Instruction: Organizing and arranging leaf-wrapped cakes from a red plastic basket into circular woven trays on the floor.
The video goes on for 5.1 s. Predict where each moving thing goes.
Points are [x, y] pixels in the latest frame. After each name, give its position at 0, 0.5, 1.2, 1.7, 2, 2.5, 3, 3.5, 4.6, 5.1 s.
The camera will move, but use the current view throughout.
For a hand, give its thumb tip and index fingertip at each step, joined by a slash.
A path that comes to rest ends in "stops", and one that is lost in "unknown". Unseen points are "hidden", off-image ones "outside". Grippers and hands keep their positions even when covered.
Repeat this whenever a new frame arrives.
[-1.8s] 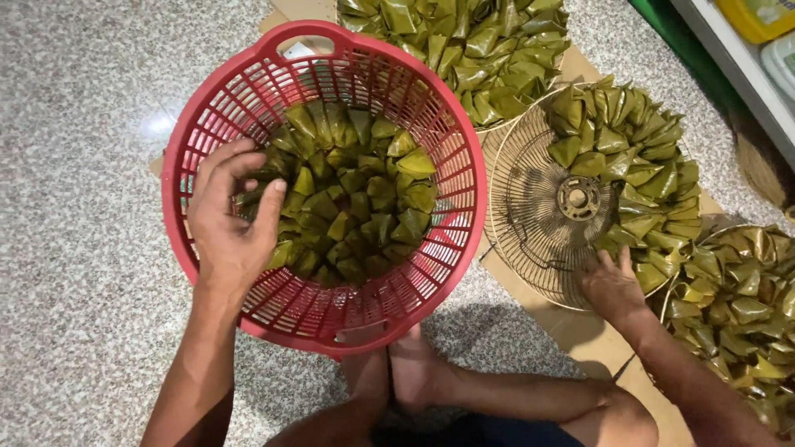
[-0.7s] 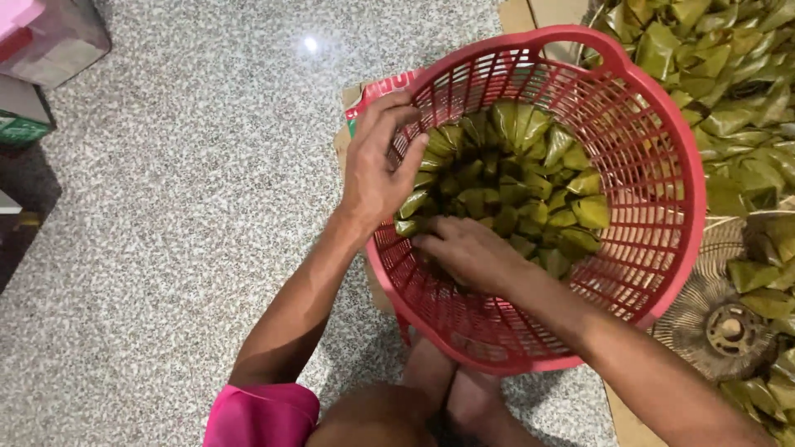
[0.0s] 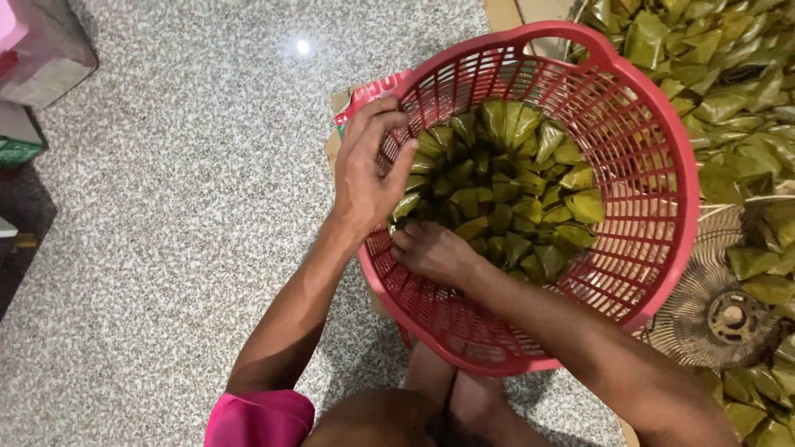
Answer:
green leaf-wrapped cake: hidden hidden [729, 374] [604, 290] [556, 271] [560, 247] [518, 219] [436, 248] [423, 262] [423, 262]
left hand: [412, 141]/[407, 123] [426, 151]/[422, 127] [509, 208]/[518, 180] [590, 307]/[616, 270] [549, 287]/[561, 256] [542, 269]/[560, 238] [500, 243]/[512, 205] [445, 197]/[456, 166] [473, 204]/[471, 159] [477, 215]/[482, 168]
right hand: [401, 250]/[396, 247] [760, 318]/[794, 303] [744, 371]/[748, 364] [643, 321]/[607, 261] [544, 296]/[563, 260] [558, 240]/[584, 224] [495, 241]/[513, 199] [429, 270]/[431, 249] [482, 267]/[496, 238] outside

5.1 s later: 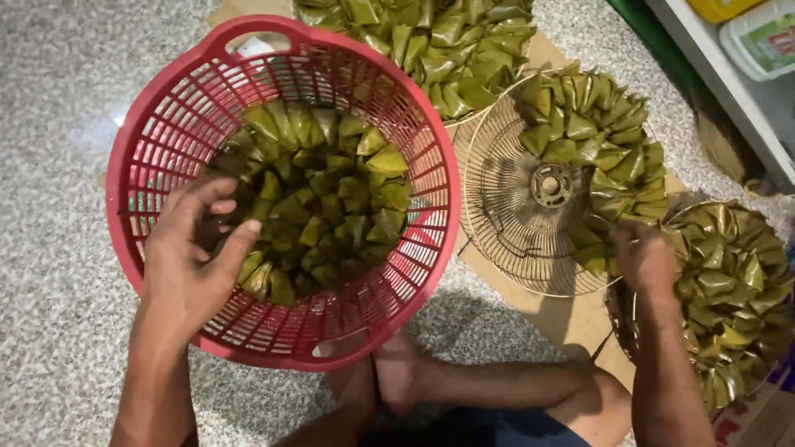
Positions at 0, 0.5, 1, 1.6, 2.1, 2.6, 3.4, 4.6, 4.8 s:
green leaf-wrapped cake: hidden hidden [523, 240] [379, 234] [367, 248] [350, 222] [316, 203] [313, 273] [307, 280]
left hand: [251, 230]/[232, 185] [282, 229]/[264, 187] [360, 270]/[362, 231] [373, 274]/[345, 213] [342, 248]/[338, 232] [329, 249]/[321, 215] [282, 211]/[283, 187] [253, 212]/[239, 184] [256, 215]/[242, 188]
right hand: [619, 233]/[625, 223] [583, 249]/[596, 243] [548, 250]/[542, 229] [388, 254]/[394, 217] [356, 279]/[351, 222] [341, 236]/[339, 199] [324, 237]/[322, 200] [320, 279]/[310, 283] [307, 284]/[309, 290]

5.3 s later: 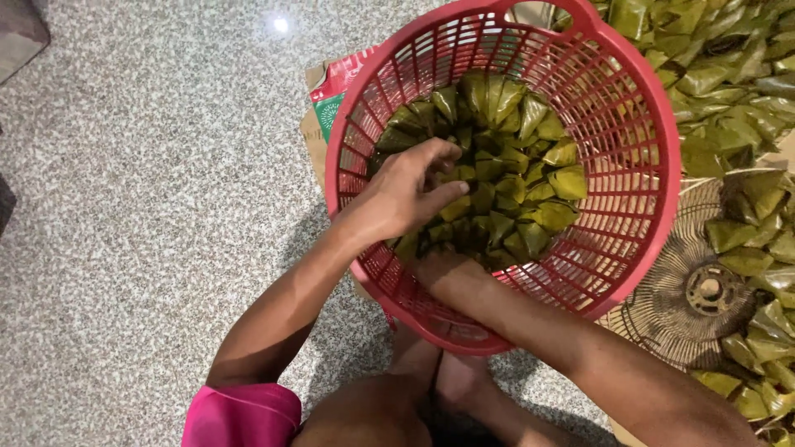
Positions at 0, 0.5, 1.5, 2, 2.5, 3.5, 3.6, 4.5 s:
green leaf-wrapped cake: hidden [749, 392] [735, 370] [594, 301] [533, 240] hidden hidden [460, 268]
left hand: [460, 189]/[453, 155] [471, 193]/[479, 156] [503, 215]/[514, 183] [565, 312]/[581, 276] [505, 262]/[523, 214] [483, 225]/[488, 182] [480, 225]/[487, 181] [486, 237]/[497, 192]
right hand: [420, 276]/[432, 286] [792, 330]/outside [718, 376]/[747, 368] [580, 323]/[602, 277] [529, 270]/[535, 222] [450, 276]/[458, 255] [472, 278]/[486, 253] [719, 386]/[768, 391]

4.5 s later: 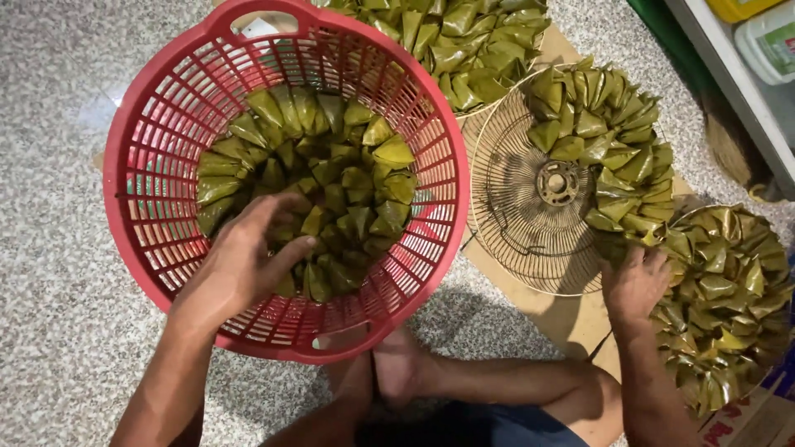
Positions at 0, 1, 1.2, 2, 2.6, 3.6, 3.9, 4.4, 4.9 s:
green leaf-wrapped cake: [614, 250] [424, 269] [404, 272] [391, 260] [349, 226] [359, 242] [343, 263] [353, 265] [364, 266]
left hand: [309, 248]/[304, 203] [385, 279]/[394, 254] [370, 268]/[378, 245] [374, 257]/[370, 246] [343, 234]/[338, 196] [307, 213]/[293, 182] [300, 201]/[291, 176] [299, 206]/[294, 182] [297, 216]/[294, 188]
right hand: [601, 263]/[633, 249] [433, 284]/[444, 270] [415, 285]/[420, 270] [398, 284]/[406, 233] [357, 255]/[353, 211] [377, 264]/[367, 249] [362, 264]/[352, 270] [364, 272]/[367, 281] [600, 193]/[604, 186]

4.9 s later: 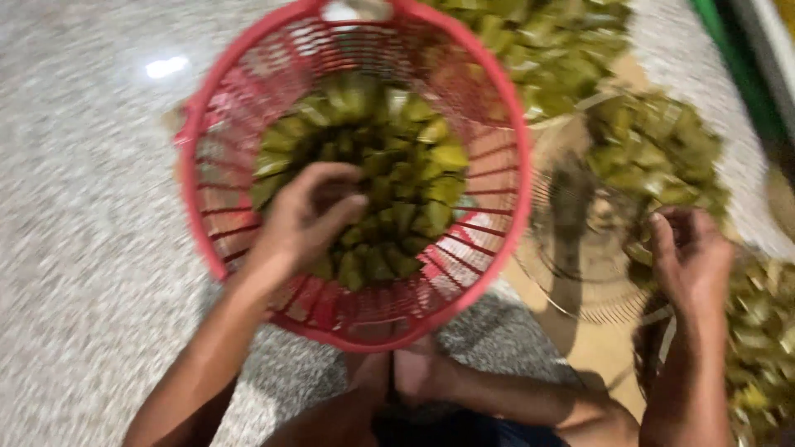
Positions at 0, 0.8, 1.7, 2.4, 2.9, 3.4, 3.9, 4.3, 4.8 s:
green leaf-wrapped cake: hidden [653, 282] [433, 224] [433, 213] [433, 230] [432, 228] [425, 237] [419, 245] [419, 245]
left hand: [359, 207]/[357, 178] [368, 218]/[371, 190] [426, 245]/[428, 197] [427, 259]/[414, 199] [425, 254]/[431, 219] [418, 258]/[423, 240] [435, 253]/[440, 238] [418, 222]/[419, 208] [403, 222]/[407, 215]
right hand: [656, 224]/[661, 218] [651, 287]/[659, 291] [457, 250]/[473, 202] [455, 231]/[461, 206] [480, 277]/[476, 247] [630, 308]/[632, 299] [661, 293]/[676, 285] [633, 267]/[661, 262] [621, 265]/[639, 267]

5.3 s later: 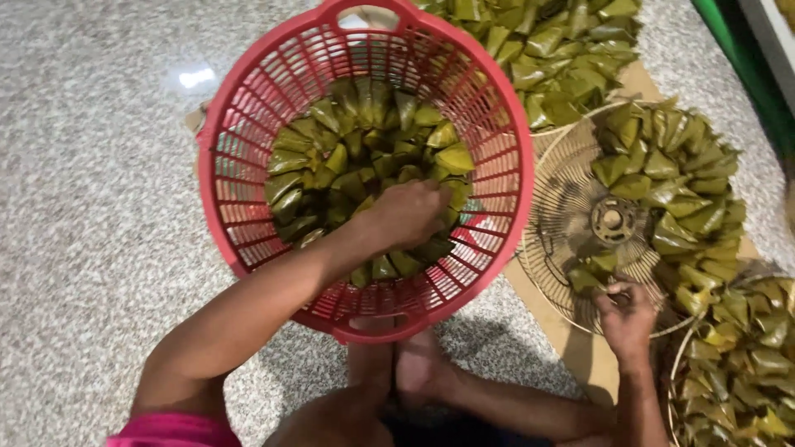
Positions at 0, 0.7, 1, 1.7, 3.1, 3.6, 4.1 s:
green leaf-wrapped cake: [584, 278] [581, 271] [576, 287] [561, 274] [509, 229] [443, 209] [453, 206]
green leaf-wrapped cake: [602, 268] [614, 286] [619, 316] [598, 310] [552, 247] [519, 178] [551, 207]
left hand: [435, 221]/[440, 202] [524, 250]/[524, 236] [571, 323]/[593, 255] [566, 310]/[571, 258] [519, 264]/[531, 218] [431, 221]/[445, 211] [445, 213]/[459, 212]
right hand: [599, 296]/[610, 288] [633, 314]/[621, 281] [632, 330]/[624, 287] [609, 331]/[613, 304] [515, 255]/[563, 212] [517, 204]/[529, 167] [551, 233]/[570, 199]

